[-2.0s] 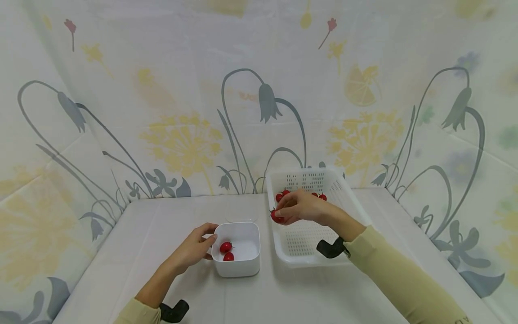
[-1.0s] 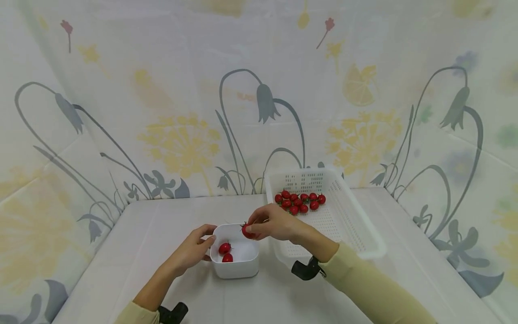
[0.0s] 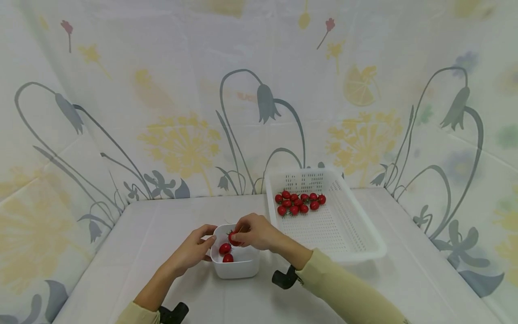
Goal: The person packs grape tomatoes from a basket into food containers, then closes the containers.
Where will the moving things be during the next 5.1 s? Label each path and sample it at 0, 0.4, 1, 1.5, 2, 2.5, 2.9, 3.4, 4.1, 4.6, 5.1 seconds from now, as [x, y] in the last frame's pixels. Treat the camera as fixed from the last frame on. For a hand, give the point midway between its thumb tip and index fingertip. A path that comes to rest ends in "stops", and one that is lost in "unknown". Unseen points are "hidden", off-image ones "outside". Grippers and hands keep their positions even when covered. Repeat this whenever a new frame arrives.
red grape tomato: [235, 238] [234, 241] [229, 247] [230, 249] [231, 252] stops
right hand: [236, 236] [235, 239] [229, 245] [229, 244] [229, 249] [232, 248] [238, 244] [253, 232] [285, 218] [306, 207] [313, 205]

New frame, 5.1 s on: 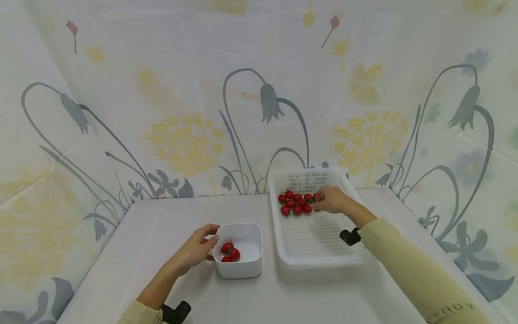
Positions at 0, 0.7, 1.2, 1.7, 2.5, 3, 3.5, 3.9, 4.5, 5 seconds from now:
red grape tomato: [308, 209] [308, 209] [308, 210] [308, 213] [304, 210] [301, 210] [301, 210] [302, 212] [302, 217] [300, 220]
right hand: [316, 205] [311, 207] [310, 208] [307, 213] [304, 210] [301, 208] [301, 208] [302, 209] [302, 215] [299, 217]

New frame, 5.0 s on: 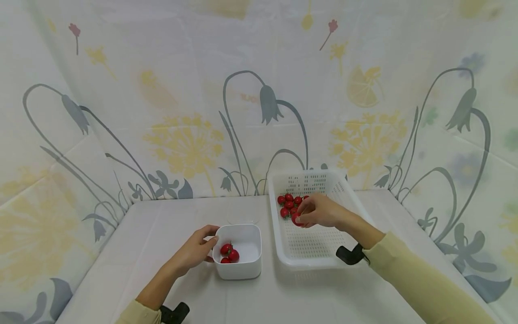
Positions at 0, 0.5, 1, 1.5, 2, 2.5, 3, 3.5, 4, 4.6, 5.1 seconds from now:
red grape tomato: [299, 221] [288, 225] [273, 228] [256, 238] [237, 247] [233, 246] hidden hidden hidden hidden [242, 249]
right hand: [298, 218] [291, 224] [275, 229] [257, 238] [239, 248] [229, 250] [228, 252] [227, 251] [226, 251] [228, 242] [245, 245]

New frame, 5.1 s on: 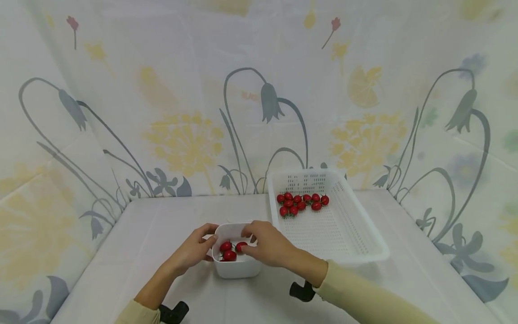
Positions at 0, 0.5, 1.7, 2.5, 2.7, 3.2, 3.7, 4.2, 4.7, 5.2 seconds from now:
red grape tomato: [316, 206] [316, 206] [316, 206] [316, 206] [316, 206] [316, 206] [314, 206] [311, 210] [304, 206] [297, 205]
right hand: [244, 244] [265, 235] [317, 204] [319, 205] [318, 204] [317, 203] [316, 204] [310, 208] [304, 203] [296, 202]

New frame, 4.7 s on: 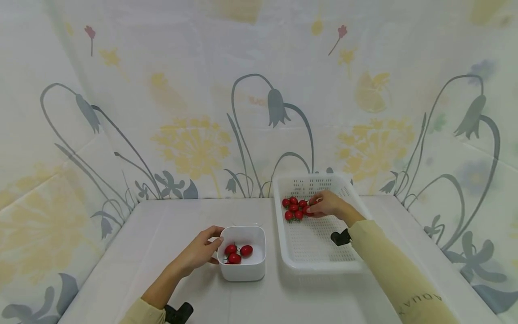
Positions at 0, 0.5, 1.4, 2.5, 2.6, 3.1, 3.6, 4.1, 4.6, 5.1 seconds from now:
red grape tomato: [309, 211] [302, 210] [295, 213] [274, 227] [270, 228] [256, 237] [242, 246] [236, 245] hidden hidden
right hand: [309, 208] [302, 207] [295, 211] [275, 224] [272, 225] [256, 235] [242, 243] [230, 247] [227, 251] [229, 253]

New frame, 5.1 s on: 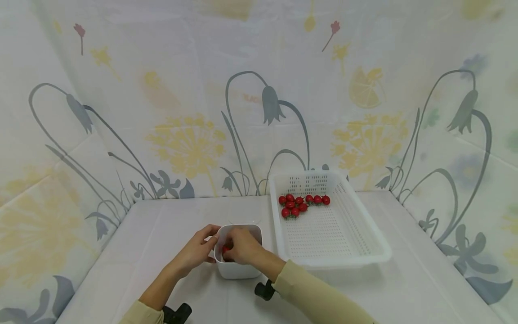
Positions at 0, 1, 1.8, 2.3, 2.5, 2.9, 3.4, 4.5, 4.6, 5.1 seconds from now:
right hand: [226, 251] [229, 245] [250, 240] [275, 226] [286, 218] [304, 204] [313, 202] [307, 205] stops

